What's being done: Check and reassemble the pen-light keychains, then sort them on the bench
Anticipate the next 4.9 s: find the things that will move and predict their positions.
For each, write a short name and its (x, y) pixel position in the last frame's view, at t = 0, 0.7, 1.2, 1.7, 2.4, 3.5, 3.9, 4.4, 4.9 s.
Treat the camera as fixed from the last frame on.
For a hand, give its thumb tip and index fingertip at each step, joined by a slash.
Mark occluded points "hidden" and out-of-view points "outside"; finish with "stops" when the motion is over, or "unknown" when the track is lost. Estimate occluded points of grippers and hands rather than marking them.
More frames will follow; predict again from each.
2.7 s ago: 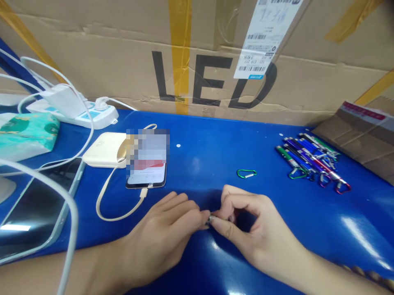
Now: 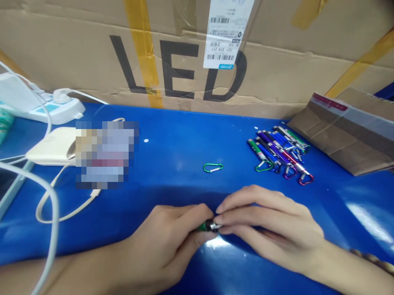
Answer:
green pen-light body: (205, 225) (206, 222) (211, 235) (208, 220) (209, 229) (209, 227) (209, 227) (209, 237) (210, 232)
left hand: (211, 227)/(212, 240) (209, 226)/(210, 233) (203, 235)/(200, 245) (205, 225)/(216, 219) (210, 234)/(208, 237) (206, 230)/(217, 222) (208, 230)/(215, 231) (194, 230)/(203, 239) (196, 229)/(209, 223)
right hand: (227, 219)/(212, 232) (225, 218)/(216, 227) (209, 232)/(222, 252) (214, 224)/(222, 222) (222, 229)/(223, 229) (211, 222)/(218, 267) (220, 228)/(226, 227) (211, 232)/(230, 262) (209, 233)/(221, 265)

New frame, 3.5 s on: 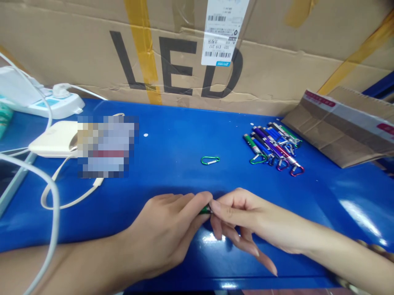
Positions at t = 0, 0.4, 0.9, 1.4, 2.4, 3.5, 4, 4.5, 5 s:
green pen-light body: (206, 210) (206, 210) (206, 219) (207, 215) (189, 201) (190, 200) (189, 197) (188, 198) (189, 208)
metal pen-light end cap: (213, 210) (213, 209) hidden hidden (248, 217) (248, 217) (243, 240) hidden hidden
silver button battery: hidden hidden hidden hidden (206, 194) (207, 172) (218, 186) (218, 186) (210, 181)
left hand: (203, 212)/(213, 205) (205, 212)/(211, 215) (192, 213)/(201, 222) (194, 211)/(206, 207) (205, 203)/(193, 208) (200, 204)/(194, 203) (199, 203)/(195, 202) (201, 204)/(197, 203) (201, 206)/(196, 220)
right hand: (207, 203)/(213, 242) (216, 209)/(221, 211) (208, 213)/(224, 239) (205, 211)/(216, 241) (212, 176)/(210, 175) (213, 174)/(207, 173) (251, 263)/(234, 246) (224, 204)/(215, 192) (217, 189)/(212, 178)

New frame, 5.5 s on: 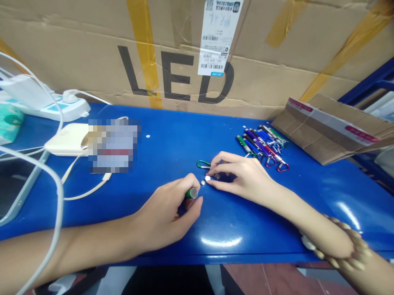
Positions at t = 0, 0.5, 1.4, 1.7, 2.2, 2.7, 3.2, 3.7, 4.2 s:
green pen-light body: (191, 194) (195, 199) (186, 196) (189, 184) (183, 172) (193, 172) (194, 169) (195, 176) (192, 175)
silver button battery: (207, 178) (201, 194) (187, 196) hidden hidden hidden hidden hidden hidden
left hand: (200, 197)/(194, 202) (200, 201)/(194, 207) (197, 201)/(189, 206) (193, 190)/(194, 189) (187, 180)/(194, 183) (190, 168)/(197, 168) (191, 167)/(198, 171) (194, 176)/(203, 177) (191, 176)/(199, 171)
right hand: (210, 181)/(209, 178) (207, 198)/(197, 192) (204, 187)/(201, 181) (204, 184)/(197, 171) (205, 183)/(200, 175) (204, 181)/(200, 181) (208, 170)/(206, 173) (205, 178)/(205, 178) (209, 182)/(207, 175)

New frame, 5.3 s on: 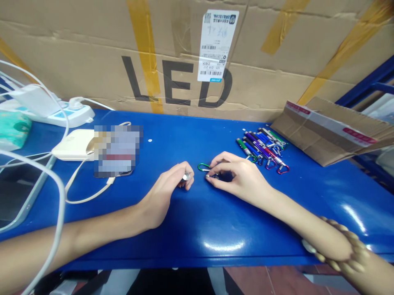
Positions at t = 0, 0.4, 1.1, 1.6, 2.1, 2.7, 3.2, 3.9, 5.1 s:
green pen-light body: (184, 179) (193, 191) (192, 192) (182, 182) (188, 185) (186, 191) (188, 192) (185, 187) (189, 189)
metal pen-light end cap: hidden hidden hidden (215, 182) (215, 182) (215, 182) (216, 181) (216, 180) (208, 174)
silver button battery: (207, 175) (203, 184) hidden hidden hidden hidden hidden hidden hidden
silver button battery: hidden hidden hidden (217, 172) (216, 175) (207, 177) (195, 188) (190, 182) (194, 186)
left hand: (185, 164)/(185, 185) (203, 202)/(197, 199) (200, 201)/(202, 200) (197, 187)/(189, 187) (198, 193)/(194, 192) (194, 195)/(189, 200) (197, 197)/(202, 198) (196, 190)/(189, 196) (201, 191)/(191, 199)
right hand: (210, 178)/(209, 178) (212, 185)/(204, 184) (204, 197)/(196, 189) (219, 174)/(216, 172) (214, 175)/(212, 166) (208, 179)/(205, 179) (200, 197)/(194, 196) (212, 183)/(209, 182) (206, 177)/(200, 170)

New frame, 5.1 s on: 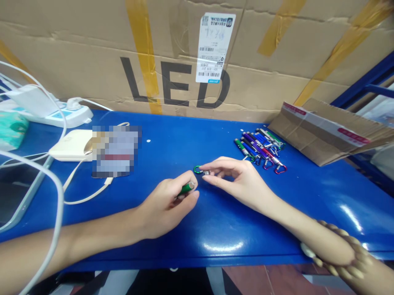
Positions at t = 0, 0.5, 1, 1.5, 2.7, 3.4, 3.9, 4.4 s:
green pen-light body: (187, 188) (185, 187) (188, 185) (194, 176) (197, 188) (178, 171) (177, 169) (180, 176)
metal pen-light end cap: (206, 174) (207, 167) (206, 167) (205, 174) (206, 188) (181, 163) (180, 163) (183, 170)
green carabiner clip: (200, 170) (200, 170) (200, 170) (200, 170) (200, 170) (199, 169) (192, 181) (196, 182)
left hand: (198, 190)/(189, 199) (195, 185)/(191, 192) (198, 185)/(203, 187) (194, 177)/(204, 175) (198, 191)/(214, 185) (193, 171)/(183, 177) (191, 167)/(183, 176) (193, 173)/(185, 183)
right hand: (204, 177)/(198, 170) (208, 163)/(201, 163) (209, 164)/(204, 155) (207, 175)/(203, 168) (208, 187)/(208, 213) (208, 173)/(203, 172) (199, 187)/(194, 186) (200, 191)/(190, 181)

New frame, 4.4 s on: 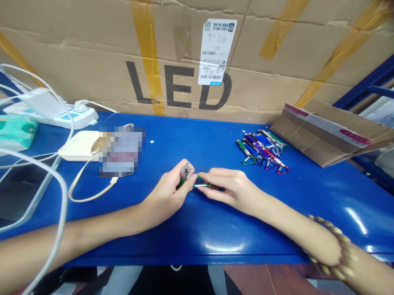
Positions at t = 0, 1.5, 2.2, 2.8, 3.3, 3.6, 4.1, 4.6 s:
green pen-light body: (183, 175) (194, 184) (197, 168) (226, 154) (243, 145) stops
metal pen-light end cap: (186, 170) (200, 179) hidden hidden hidden hidden hidden hidden
green carabiner clip: (199, 182) (202, 175) (217, 172) (240, 162) (255, 156) stops
bunch of colored pen-light keychains: (262, 150) (262, 150) (262, 150) (273, 148) (257, 139) (255, 136) (255, 136) (266, 143)
left hand: (196, 173)/(188, 182) (202, 184)/(201, 191) (191, 176)/(194, 164) (190, 179)/(197, 171) (190, 183)/(199, 178) (189, 186)/(199, 183) (187, 183)/(198, 179) (176, 158)/(184, 156)
right hand: (203, 191)/(193, 181) (207, 180)/(199, 176) (206, 172)/(199, 164) (228, 153)/(228, 135) (242, 143)/(254, 127) (245, 143)/(250, 128) (247, 130)/(250, 124) (288, 124)/(280, 123)

